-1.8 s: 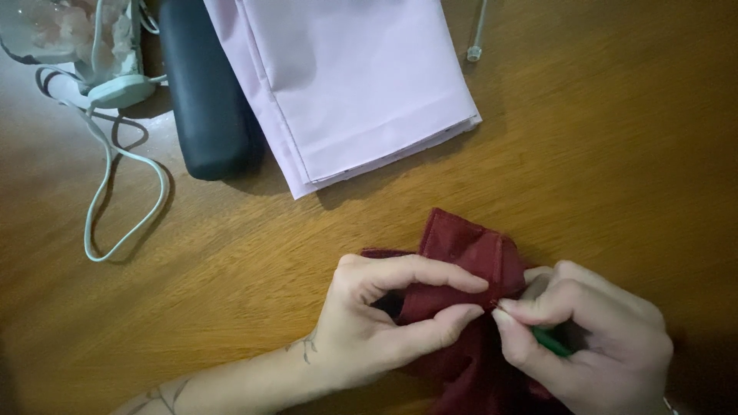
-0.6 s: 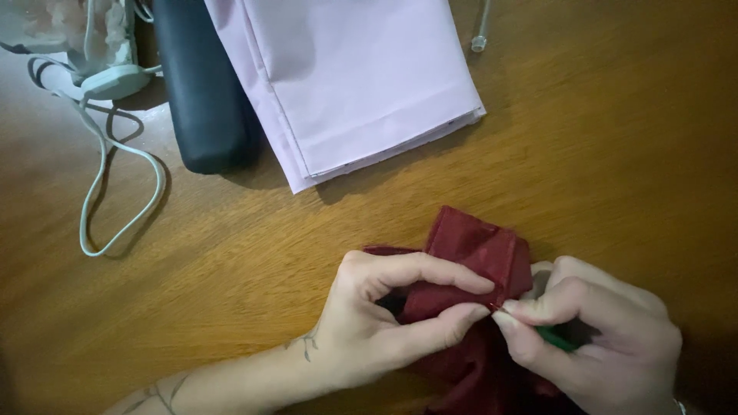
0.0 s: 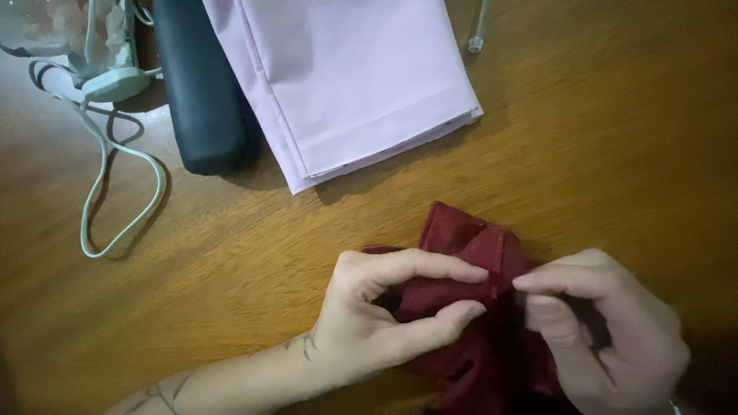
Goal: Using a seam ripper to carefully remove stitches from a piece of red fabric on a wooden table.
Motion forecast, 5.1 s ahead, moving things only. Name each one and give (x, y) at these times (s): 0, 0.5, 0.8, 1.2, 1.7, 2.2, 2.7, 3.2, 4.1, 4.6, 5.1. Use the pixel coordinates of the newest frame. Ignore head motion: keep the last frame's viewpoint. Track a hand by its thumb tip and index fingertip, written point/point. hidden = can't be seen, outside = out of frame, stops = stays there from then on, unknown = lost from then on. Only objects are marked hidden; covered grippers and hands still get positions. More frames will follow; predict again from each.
red satin fabric: (475, 300) (475, 304) (485, 311) (514, 326) (505, 322) (502, 317) (499, 282) (431, 247) (447, 253) (512, 352) (514, 334)
green-handled seam ripper: hidden hidden hidden hidden hidden (620, 166) outside hidden hidden hidden hidden
left hand: (478, 311)/(479, 277) (480, 322)/(485, 279) (484, 321)/(486, 287) (479, 316)/(489, 293) (458, 301)/(476, 287) (473, 315)/(478, 280) (470, 286)/(472, 242) (450, 268)/(445, 207) (452, 276)/(452, 208) (472, 342)/(453, 335) (528, 367)/(518, 332)
right hand: (537, 294)/(520, 283) (504, 288)/(504, 292) (549, 267)/(549, 272) (580, 154)/(572, 142) (626, 133)/(584, 122) (603, 101)/(582, 148) outside (481, 273)/(489, 276) (530, 229)/(512, 230) (567, 341)/(569, 330) outside/(650, 403)

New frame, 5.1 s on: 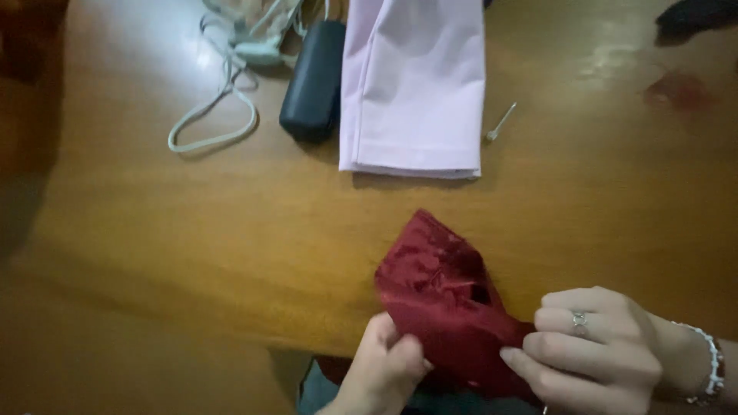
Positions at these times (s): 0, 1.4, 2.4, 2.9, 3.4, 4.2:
red satin fabric: (450, 305) (466, 291) (465, 300) (466, 300) (485, 299) (486, 314)
left hand: (449, 346)/(451, 322) (509, 312)/(501, 294) (507, 324)/(494, 298) (502, 324)/(497, 294) (471, 323)/(449, 347) (505, 277)/(505, 267)
right hand: (531, 395)/(513, 351) (544, 334)/(517, 284) (557, 322)/(580, 333) (541, 325)/(527, 281) (543, 283)/(533, 279) (532, 254)/(526, 264)

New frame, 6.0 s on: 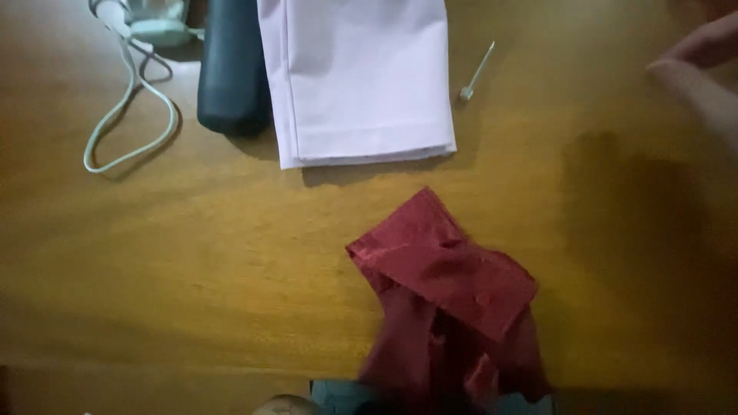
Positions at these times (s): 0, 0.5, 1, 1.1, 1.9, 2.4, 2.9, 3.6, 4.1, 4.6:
red satin fabric: (452, 300) (452, 300) (444, 290) (446, 291) (448, 296) (455, 274) (424, 243) stops
green-handled seam ripper: hidden hidden hidden hidden (574, 397) (627, 252) (567, 326) (561, 302) (536, 275) (515, 251)
right hand: (649, 68)/(668, 68) (517, 296)/(506, 244) (507, 312)/(503, 290) (511, 327)/(502, 300) (507, 346)/(500, 337) (533, 236)/(528, 221) (539, 300)/(494, 248) (514, 257)/(511, 230) (536, 293)/(535, 236) (524, 254)/(508, 225)

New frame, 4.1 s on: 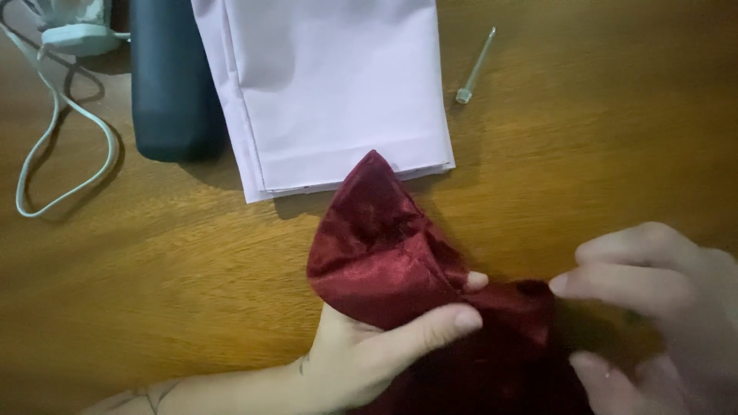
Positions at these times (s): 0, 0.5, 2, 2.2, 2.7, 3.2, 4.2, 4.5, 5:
red satin fabric: (421, 282) (422, 286) (424, 290) (425, 291) (428, 292) (430, 294) (431, 295) (435, 296) (430, 293)
green-handled seam ripper: (571, 341) (541, 306) (507, 313) (515, 310) (551, 303) (557, 280) (555, 278) (513, 317) (542, 307)
left hand: (467, 321)/(472, 279) (467, 320)/(466, 274) (471, 327)/(472, 302) (474, 333)/(476, 265) (478, 330)/(473, 243) (479, 333)/(474, 248) (480, 332)/(480, 303) (485, 342)/(484, 289) (479, 328)/(473, 285)
right hand: (567, 349)/(562, 279) (551, 304)/(533, 277) (561, 327)/(507, 287) (552, 317)/(520, 286) (542, 307)/(513, 286) (569, 281)/(514, 293) (557, 286)/(506, 297) (527, 294)/(515, 315) (544, 287)/(532, 308)

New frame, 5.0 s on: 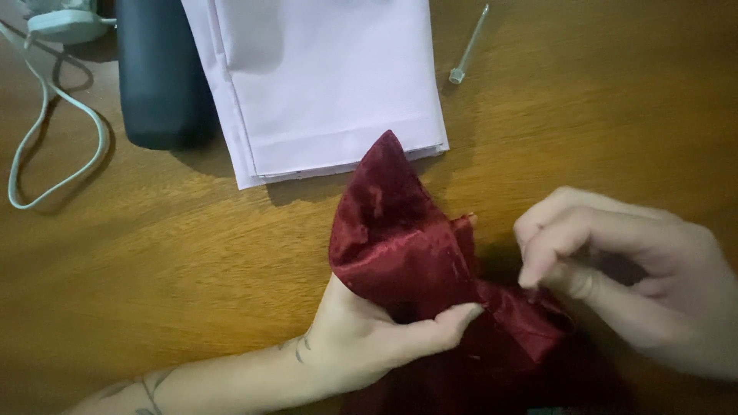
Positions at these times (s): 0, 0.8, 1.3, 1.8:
green-handled seam ripper: (537, 288) (536, 274) (536, 275) (542, 257)
left hand: (474, 310)/(468, 267) (474, 320)/(476, 268) (475, 318)/(479, 254) (473, 323)/(477, 259)
right hand: (539, 268)/(528, 290) (523, 289)/(500, 274) (538, 278)/(503, 276) (538, 255)/(501, 286)

